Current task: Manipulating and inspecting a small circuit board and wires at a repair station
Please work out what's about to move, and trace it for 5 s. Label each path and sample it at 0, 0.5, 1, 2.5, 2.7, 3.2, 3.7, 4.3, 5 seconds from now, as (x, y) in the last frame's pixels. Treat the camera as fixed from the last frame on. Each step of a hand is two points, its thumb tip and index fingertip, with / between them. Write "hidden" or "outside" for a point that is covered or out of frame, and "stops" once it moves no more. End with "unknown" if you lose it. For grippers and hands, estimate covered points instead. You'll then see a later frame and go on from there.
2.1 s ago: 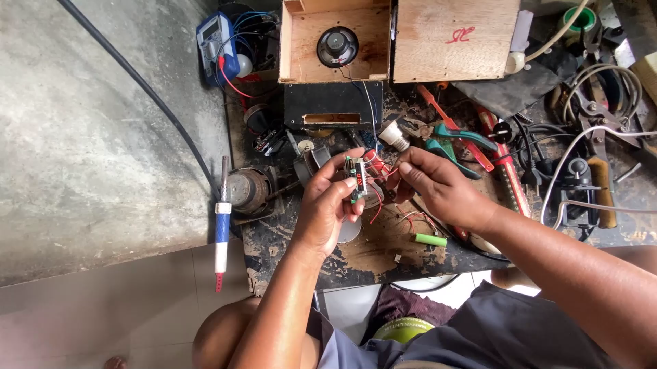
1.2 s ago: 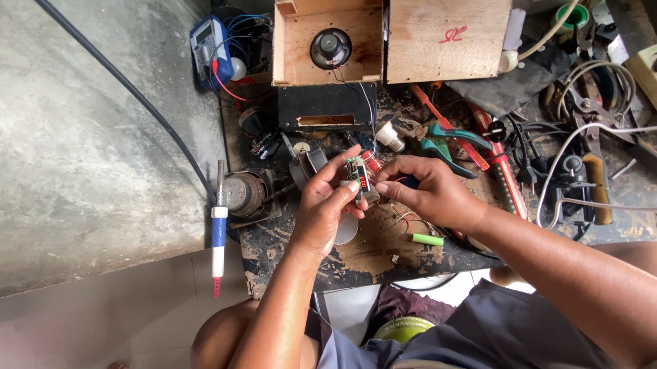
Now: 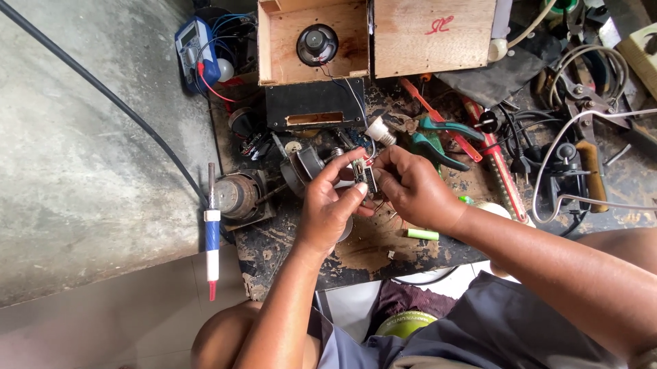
small green circuit board with red LED display: (364, 175) (372, 177) (365, 177) (324, 172) stops
thin red and black wire leads: (372, 176) (376, 177) (380, 179) (366, 234) (364, 237) (361, 237) (357, 231) (363, 222) (370, 207)
left hand: (366, 186)/(363, 148) (372, 197)/(363, 153) (368, 193)/(357, 150) (358, 235)/(362, 238) (356, 238)/(356, 243) (355, 240)/(355, 245) (354, 231)/(355, 239) (361, 227)/(361, 231) (367, 211)/(365, 212)
right hand: (378, 176)/(373, 173) (380, 177)/(375, 171) (382, 175)/(375, 174) (373, 242)/(371, 243) (376, 243)/(373, 244) (375, 242)/(372, 241) (370, 233)/(364, 238) (373, 231)/(371, 225) (377, 213)/(377, 211)

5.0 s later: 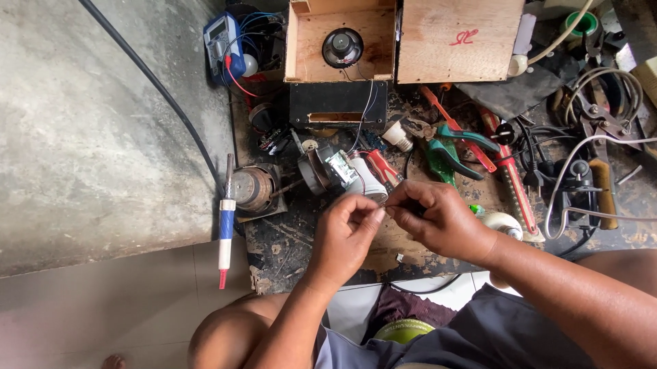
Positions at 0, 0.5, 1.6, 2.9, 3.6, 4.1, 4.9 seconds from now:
small green circuit board with red LED display: (341, 168) (340, 167) (368, 168) (383, 175) (383, 177) (382, 178) (385, 184)
thin red and black wire leads: (384, 206) (388, 187) (385, 176) hidden hidden hidden hidden
left hand: (382, 209)/(378, 211) (332, 177)/(316, 159) (368, 177)/(354, 162) (385, 187)/(375, 161) (382, 188)/(372, 152) stops
right hand: (391, 213)/(391, 211) (397, 195)/(399, 191) (392, 181)/(392, 176) (395, 179)/(394, 175) (395, 182)/(391, 174) (393, 181)/(389, 175) (394, 181)/(388, 179)

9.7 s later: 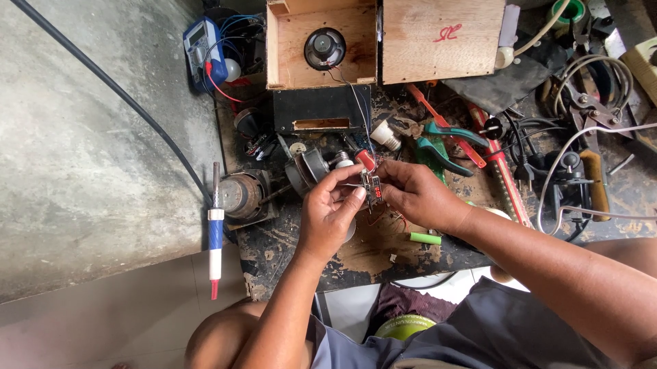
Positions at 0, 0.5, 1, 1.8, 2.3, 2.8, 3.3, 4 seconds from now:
small green circuit board with red LED display: (372, 189) (369, 188) (367, 187) (357, 177) (362, 179) (367, 190) (370, 186) (373, 191)
left hand: (364, 190)/(362, 166) (363, 190)/(359, 170) (360, 188)/(356, 168) (346, 178)/(347, 157) (351, 175)/(341, 161) (357, 178)/(346, 171) (358, 189)/(354, 169) (357, 195)/(362, 174)
right hand: (381, 188)/(372, 186) (379, 188)/(370, 188) (376, 187)/(369, 191) (382, 176)/(375, 185) (397, 206)/(398, 191) (382, 199)/(378, 204) (383, 202)/(375, 207) (382, 210)/(378, 218)

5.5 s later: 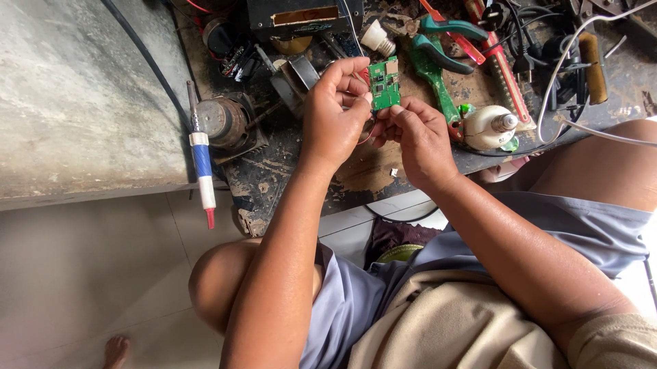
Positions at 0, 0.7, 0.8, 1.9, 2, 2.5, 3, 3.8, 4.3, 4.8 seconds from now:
small green circuit board with red LED display: (384, 83) (384, 82) (384, 83) (381, 90) (381, 91) stops
left hand: (366, 97)/(368, 63) (373, 107)/(366, 66) (374, 108)/(367, 65) (368, 101)/(362, 94) (368, 101)/(362, 94) (366, 95)/(363, 96) (360, 94)/(361, 100) (370, 83)/(363, 94) (366, 84)/(365, 93) (357, 87)/(367, 93)
right hand: (391, 108)/(384, 121) (391, 109)/(385, 122) (390, 109)/(384, 122) (385, 114)/(375, 124) (385, 115)/(374, 124) (384, 117)/(373, 127) (384, 117)/(375, 126) (386, 118)/(376, 127) (383, 119)/(380, 129) (374, 121)/(378, 130)

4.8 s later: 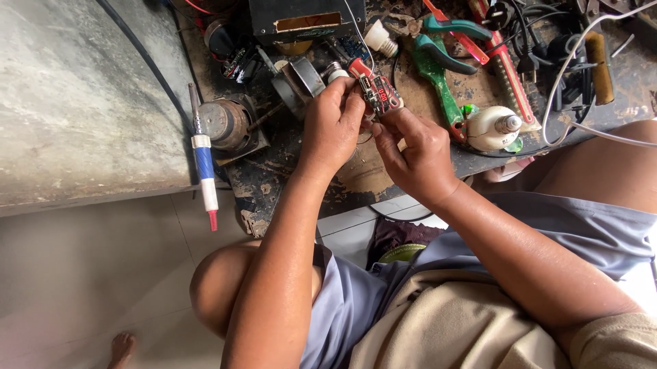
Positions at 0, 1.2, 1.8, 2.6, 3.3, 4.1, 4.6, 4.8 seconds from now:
left hand: (359, 89)/(370, 94) (360, 92)/(370, 95) (365, 95)/(376, 97) (365, 97)/(374, 96) (359, 93)/(367, 71) (377, 108)/(365, 83) (380, 103)/(363, 77) (383, 102)/(365, 74)
right hand: (377, 124)/(381, 132) (376, 125)/(382, 126) (379, 126)/(385, 127) (380, 128)/(386, 131) (388, 123)/(390, 126) (390, 120)/(389, 120) stops

